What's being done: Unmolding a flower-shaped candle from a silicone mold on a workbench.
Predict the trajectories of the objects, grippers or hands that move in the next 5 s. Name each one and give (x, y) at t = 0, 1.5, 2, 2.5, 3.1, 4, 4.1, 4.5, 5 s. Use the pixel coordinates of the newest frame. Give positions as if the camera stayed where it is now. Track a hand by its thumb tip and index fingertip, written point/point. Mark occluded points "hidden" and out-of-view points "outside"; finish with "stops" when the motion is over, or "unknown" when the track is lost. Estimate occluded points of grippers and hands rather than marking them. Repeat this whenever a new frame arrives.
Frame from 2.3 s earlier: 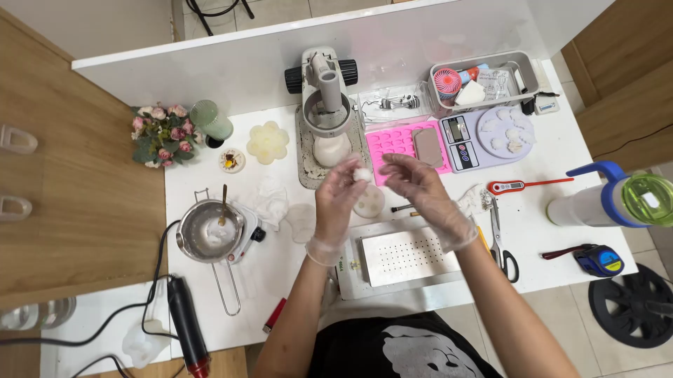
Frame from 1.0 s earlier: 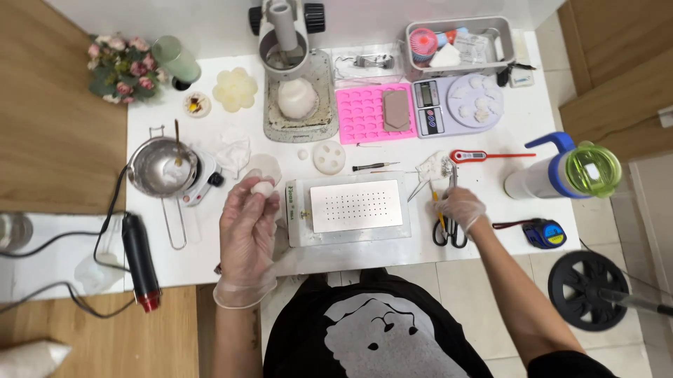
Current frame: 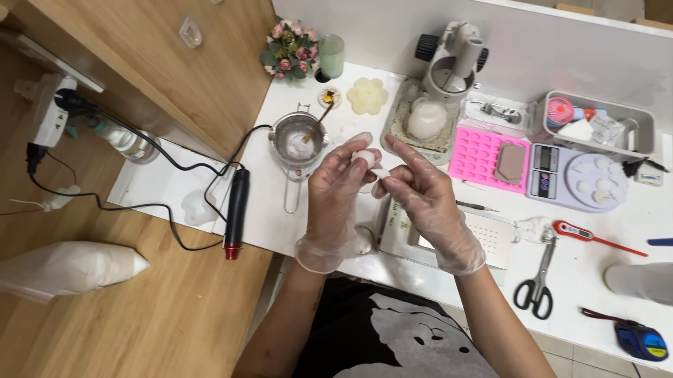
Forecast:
small white wax ball: (364, 160) (306, 130) (275, 131) (269, 134) (292, 119) (296, 115) (295, 115) (287, 112) (287, 115)
yellow-handled craft knife: (384, 175) (332, 137) (312, 126) (306, 132) (318, 132) (319, 121) (320, 122) (316, 125) (313, 125)
left hand: (363, 164)/(366, 143) (308, 132)/(310, 115) (280, 134)/(280, 121) (264, 136)/(266, 122) (288, 123)/(290, 106) (298, 125)/(293, 102) (296, 124)/(291, 101) (283, 121)/(286, 100) (279, 121)/(288, 101)
right hand: (385, 184)/(386, 139) (326, 136)/(321, 124) (310, 125)/(307, 117) (301, 132)/(297, 118) (311, 136)/(305, 111) (310, 123)/(303, 102) (311, 126)/(304, 102) (308, 127)/(298, 105) (306, 128)/(298, 108)

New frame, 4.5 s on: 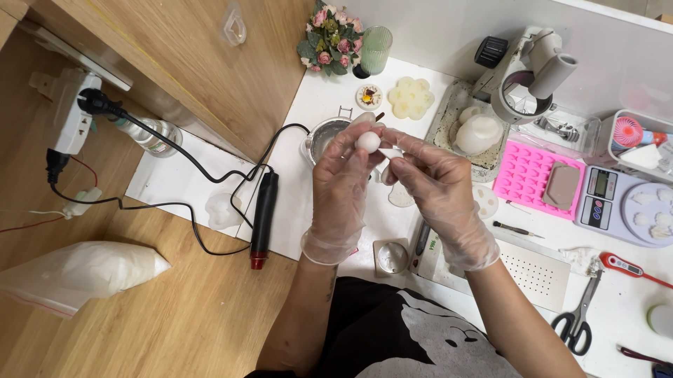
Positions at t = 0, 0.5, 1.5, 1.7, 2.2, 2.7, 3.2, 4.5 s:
small white wax ball: (368, 142) (369, 145) (372, 157) (370, 160) (362, 155) (328, 166) (274, 213) (411, 166)
yellow-handled craft knife: (393, 155) (388, 154) (389, 158) (391, 156) (385, 161) (360, 148) hidden (432, 182)
left hand: (363, 152)/(368, 126) (359, 153)/(371, 128) (363, 162)/(376, 135) (365, 165)/(375, 129) (371, 169)/(358, 134) (333, 174)/(322, 153) (275, 215)/(272, 200) (400, 173)/(410, 143)
right hand: (392, 163)/(383, 134) (388, 162)/(380, 137) (393, 166)/(385, 146) (395, 165)/(385, 146) (385, 169)/(375, 146) (362, 150)/(357, 136) (328, 148)/(327, 149) (428, 194)/(426, 161)

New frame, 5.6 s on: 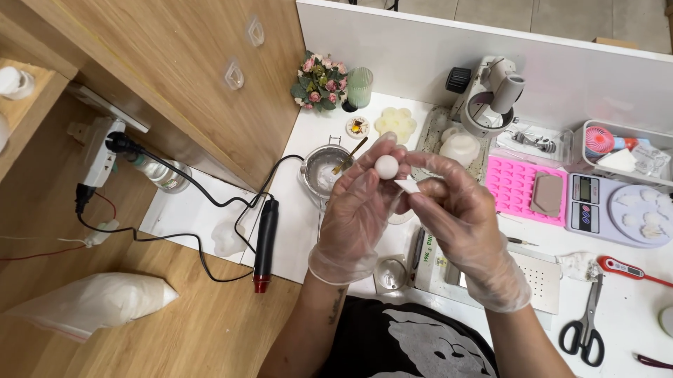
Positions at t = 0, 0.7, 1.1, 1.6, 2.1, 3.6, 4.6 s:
small white wax ball: (386, 167) (398, 171) (394, 173) (382, 170) (380, 172) (372, 169) (375, 175)
yellow-handled craft knife: (410, 187) (417, 188) (417, 181) (403, 184) (400, 180) (401, 174) (395, 156)
left hand: (371, 175)/(389, 141) (386, 184)/(392, 149) (387, 187)/(389, 156) (380, 185)/(377, 153) (379, 186)/(376, 158) (362, 173)/(370, 149) (361, 176)/(372, 161)
right hand: (410, 199)/(408, 159) (415, 201)/(417, 153) (417, 195)/(412, 156) (405, 197)/(397, 162) (404, 191)/(396, 163) (405, 185)/(397, 151) (383, 166)/(374, 148)

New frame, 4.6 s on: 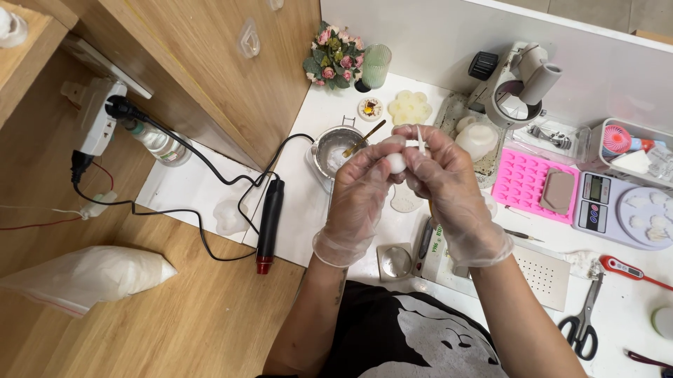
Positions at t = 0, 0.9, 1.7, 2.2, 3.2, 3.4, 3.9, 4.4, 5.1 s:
small white wax ball: (395, 163) (267, 176) (408, 179) (609, 263) (547, 200) (554, 194) stops
yellow-handled craft knife: (421, 144) (380, 155) (615, 258) (610, 329) (606, 322) (601, 325) (596, 323) stops
steel melting pot with wire handle: (341, 151) (341, 151) (341, 151) (341, 151) (341, 151) (341, 151) (341, 151) (341, 151) (327, 155)
small gold spoon: (366, 136) (366, 136) (366, 136) (366, 136) (366, 136) (366, 136) (366, 136) (366, 136) (340, 145)
left hand: (382, 162)/(394, 147) (258, 180)/(260, 166) (404, 181)/(406, 168) (594, 279)/(600, 267) (542, 208)/(547, 194) (551, 211)/(549, 189) (499, 225)/(493, 212) (325, 242)/(322, 230) (322, 191)/(338, 206)
right hand: (407, 153)/(397, 134) (377, 159)/(371, 159) (605, 271)/(594, 267) (593, 332)/(599, 321) (599, 313)/(599, 315) (594, 313)/(595, 314) (627, 305)/(623, 306) (578, 242)/(569, 245) (353, 142)/(353, 141)

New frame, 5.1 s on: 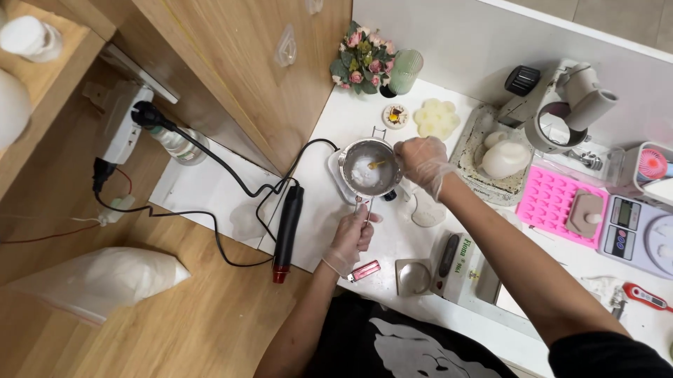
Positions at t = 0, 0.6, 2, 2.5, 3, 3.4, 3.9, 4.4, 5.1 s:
steel melting pot with wire handle: (370, 168) (377, 170) (381, 165) (385, 170) stops
small gold spoon: (386, 161) (395, 157) (395, 153) (393, 158) (401, 159) (400, 162) (404, 166) (406, 170) (402, 180)
left hand: (364, 206)/(377, 222) (366, 209)/(367, 224) (365, 195)/(359, 212) (368, 200)/(359, 214) stops
right hand: (400, 159)/(400, 157) (404, 172)/(409, 160) (406, 165)/(412, 154) (407, 160)/(408, 154) (414, 155)/(416, 152) (411, 156)/(416, 154) (424, 164)/(419, 160) (412, 172)/(421, 172) (413, 183)/(413, 185)

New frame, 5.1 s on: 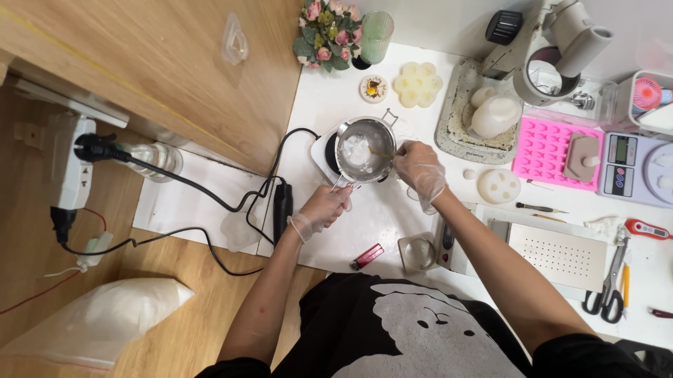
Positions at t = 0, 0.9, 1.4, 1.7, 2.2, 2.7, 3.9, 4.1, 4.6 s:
small gold spoon: (385, 154) (377, 144) (379, 153) (381, 144) (379, 147) (373, 153) (385, 161) (388, 160) (380, 167)
right hand: (397, 156)/(398, 158) (394, 149)/(388, 142) (396, 153)/(393, 147) (394, 145)/(392, 137) (396, 151)/(395, 143) (384, 157)/(385, 147) (405, 169)/(404, 166) (408, 176)/(407, 168) (400, 177)/(401, 178)

